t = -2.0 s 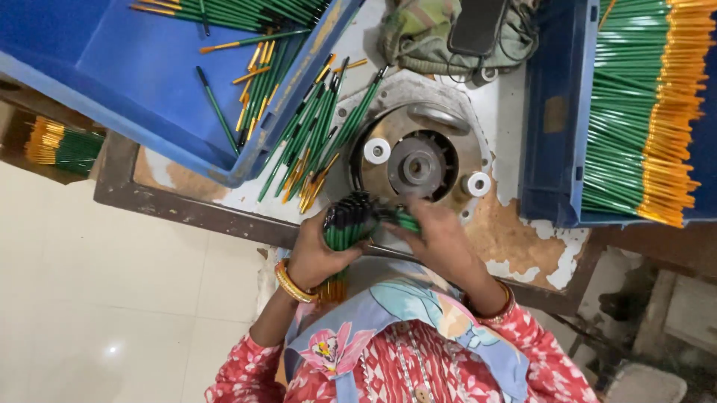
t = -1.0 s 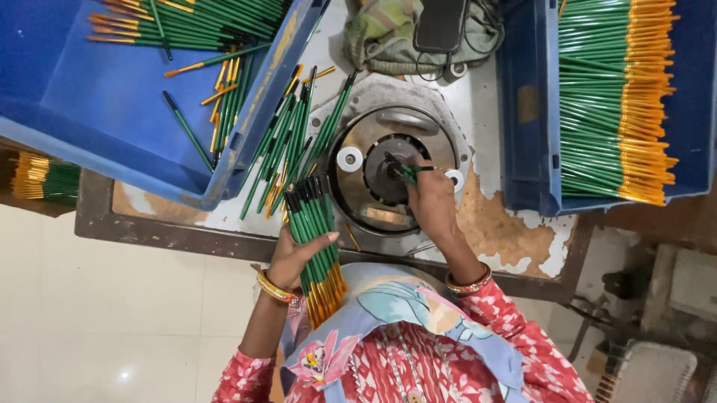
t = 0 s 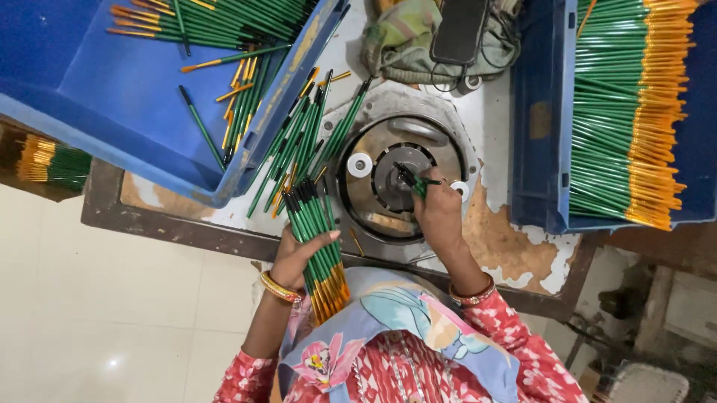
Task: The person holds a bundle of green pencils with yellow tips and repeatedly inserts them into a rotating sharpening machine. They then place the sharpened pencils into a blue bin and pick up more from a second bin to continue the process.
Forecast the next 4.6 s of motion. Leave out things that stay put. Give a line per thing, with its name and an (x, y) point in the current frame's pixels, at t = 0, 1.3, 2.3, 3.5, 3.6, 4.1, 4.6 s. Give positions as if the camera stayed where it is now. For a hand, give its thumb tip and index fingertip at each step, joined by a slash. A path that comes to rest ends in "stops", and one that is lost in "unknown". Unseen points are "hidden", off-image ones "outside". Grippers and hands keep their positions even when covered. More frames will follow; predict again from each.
large bundle of green paintbrushes with yellow tips: (317, 249) (319, 245) (317, 246) (316, 245) (317, 247) (338, 251) (315, 252)
small bunch of green paintbrushes with yellow tips: (420, 185) (418, 181) (422, 185) (424, 188) (423, 190) (392, 238) (429, 192)
left hand: (333, 235)/(326, 224) (333, 236)/(326, 218) (330, 228)/(325, 216) (328, 228)/(323, 219) (328, 226)/(320, 215) (362, 262)/(360, 233) (330, 233)/(325, 229)
right hand: (416, 190)/(424, 172) (414, 192)/(421, 171) (421, 199)/(420, 174) (425, 200)/(425, 175) (422, 196)/(426, 177) (376, 250)/(385, 225) (429, 203)/(429, 179)

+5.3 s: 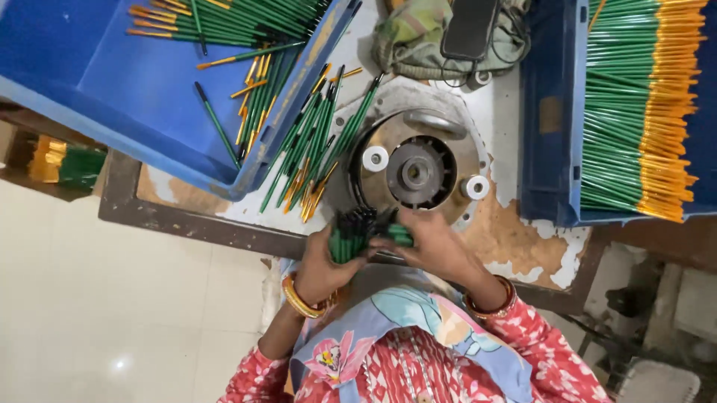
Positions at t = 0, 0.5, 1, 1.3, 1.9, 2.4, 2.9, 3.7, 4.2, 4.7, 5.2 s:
large bundle of green paintbrushes with yellow tips: (346, 246) (322, 242) (328, 247) (334, 250) (320, 243) (339, 244) (322, 242) (341, 252) (324, 252) stops
small bunch of green paintbrushes with yellow tips: (399, 234) (430, 184) (438, 180) (421, 226) (427, 183) (395, 233) (430, 183) (396, 240) (432, 189) (441, 186) (458, 200)
left hand: (368, 254)/(361, 229) (334, 227)/(329, 221) (346, 239)/(342, 223) (359, 253)/(352, 238) (336, 227)/(331, 219) (367, 250)/(362, 233) (337, 226)/(331, 223) (369, 254)/(362, 234) (335, 235)/(332, 229) (344, 244)/(339, 222) (338, 238)/(336, 232)
right hand: (391, 233)/(402, 212) (428, 196)/(428, 171) (425, 191)/(428, 168) (407, 241)/(402, 219) (426, 193)/(438, 163) (404, 237)/(403, 202) (428, 197)/(432, 166) (382, 247)/(398, 223) (428, 202)/(431, 177) (432, 190)/(439, 166) (461, 193)/(476, 180)

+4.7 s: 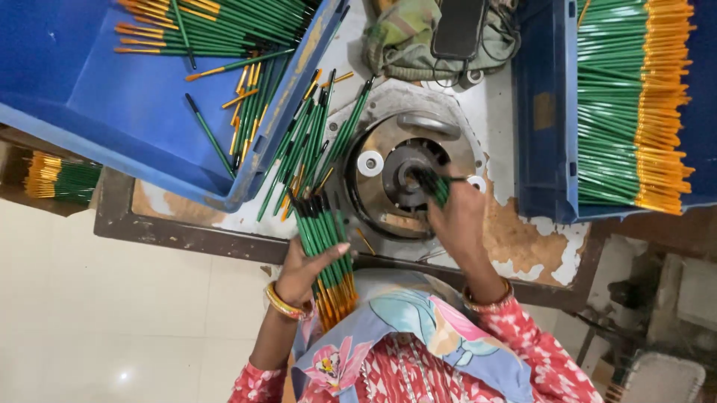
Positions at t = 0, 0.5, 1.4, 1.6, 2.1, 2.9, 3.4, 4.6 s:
large bundle of green paintbrushes with yellow tips: (326, 257) (325, 254) (341, 255) (334, 255) (322, 254) (325, 252) (324, 244) (329, 246)
small bunch of green paintbrushes with yellow tips: (439, 189) (455, 202) (401, 237) (487, 223) (430, 192) (470, 205) (428, 194) (434, 194)
left hand: (343, 248)/(338, 226) (338, 243)/(336, 237) (368, 261)/(361, 240) (355, 245)/(350, 229) (334, 240)/(326, 226) (340, 234)/(339, 228) (336, 226)/(325, 213) (345, 240)/(336, 217)
right hand: (431, 193)/(437, 170) (459, 196)/(474, 183) (411, 237)/(412, 208) (430, 237)/(439, 219) (427, 199)/(431, 178) (459, 192)/(476, 187) (420, 199)/(431, 177) (422, 200)/(432, 175)

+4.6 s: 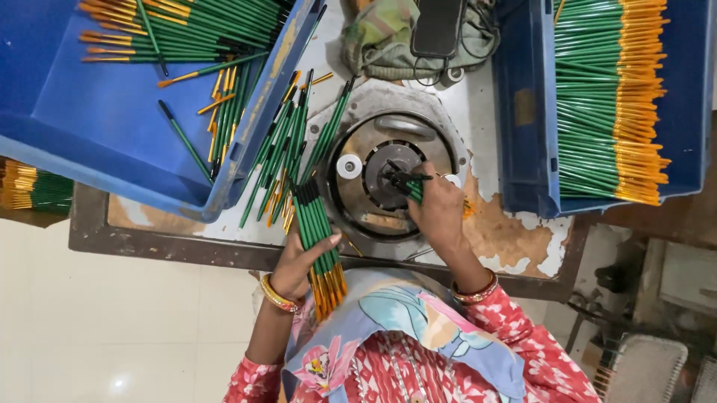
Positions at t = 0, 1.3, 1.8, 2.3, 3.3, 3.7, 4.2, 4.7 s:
large bundle of green paintbrushes with yellow tips: (318, 246) (311, 229) (130, 64) (179, 32) (183, 8) (142, 59) (120, 63) (86, 46)
small bunch of green paintbrushes with yellow tips: (416, 187) (611, 122) (608, 94) stops
left hand: (334, 240)/(324, 217) (329, 204)/(316, 188) (150, 44)/(121, 35) (188, 2)/(172, 12) (232, 10)/outside (192, 47)/(190, 26) (169, 45)/outside (100, 14)/outside
right hand: (410, 195)/(418, 169) (586, 126)/(569, 105) (565, 139)/(576, 101) (578, 129)/(581, 118) (576, 178)/(568, 171) (580, 178)/(573, 171) (573, 177)/(566, 176) (570, 183)/(566, 174)

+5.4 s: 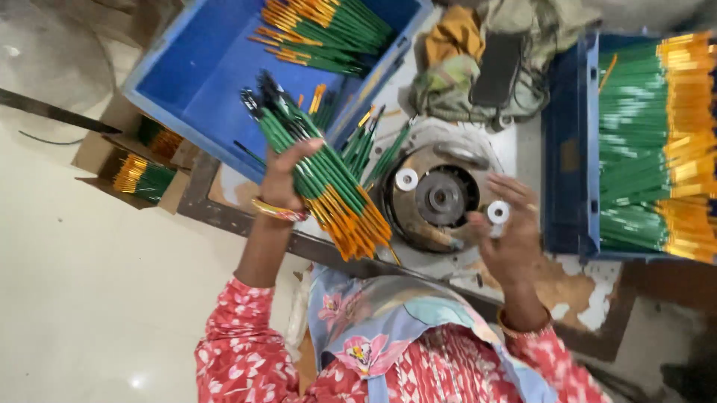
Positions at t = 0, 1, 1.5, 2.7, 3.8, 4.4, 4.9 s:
large bundle of green paintbrushes with yellow tips: (319, 179) (378, 254) (339, 262) (361, 276) (352, 274) (361, 268) (351, 276)
small bunch of green paintbrushes with yellow tips: hidden hidden (502, 204) (399, 256) (454, 212) (450, 250) (452, 220)
left hand: (314, 145)/(310, 131) (393, 257)/(396, 220) (352, 243)/(351, 218) (376, 278)/(371, 240) (368, 258)/(361, 226) (384, 260)/(378, 232) (363, 260)/(362, 242)
right hand: (467, 211)/(489, 187) (385, 225)/(406, 193) (531, 204)/(525, 208) (389, 261)/(401, 246) (449, 214)/(453, 204) (444, 255)/(455, 246) (450, 228)/(455, 214)

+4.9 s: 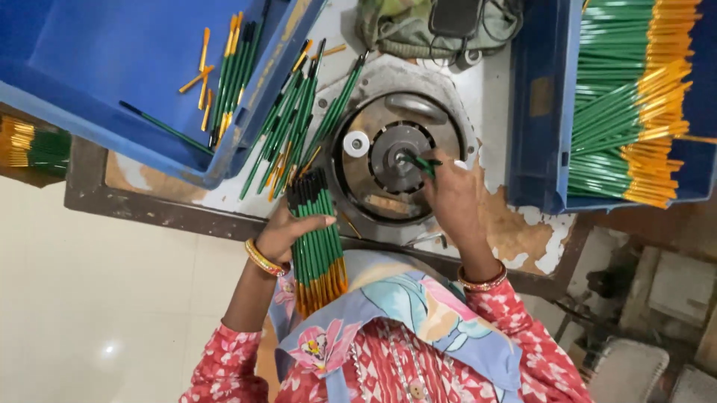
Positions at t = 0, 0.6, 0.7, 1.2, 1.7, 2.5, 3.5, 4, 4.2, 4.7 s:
large bundle of green paintbrushes with yellow tips: (317, 242) (339, 247) (337, 243) (315, 239) (323, 240) (319, 237) (318, 242) (327, 236) (331, 241) (334, 238)
small bunch of green paintbrushes with yellow tips: (426, 167) (384, 224) (396, 216) (422, 162) (452, 173) (417, 158) (416, 164) (413, 155) (418, 173) (403, 214)
left hand: (328, 223)/(325, 201) (363, 250)/(351, 200) (365, 246)/(361, 199) (324, 221)/(318, 194) (344, 229)/(330, 181) (329, 219)/(320, 180) (338, 224)/(323, 177) (349, 221)/(338, 187) (357, 228)/(343, 192) (358, 237)/(354, 209)
right hand: (424, 175)/(429, 159) (372, 236)/(387, 216) (389, 228)/(391, 211) (422, 171)/(423, 154) (430, 167)/(428, 163) (418, 174)/(424, 146) (422, 168)/(426, 147) (413, 170)/(419, 141) (416, 180)/(414, 154) (391, 205)/(401, 190)

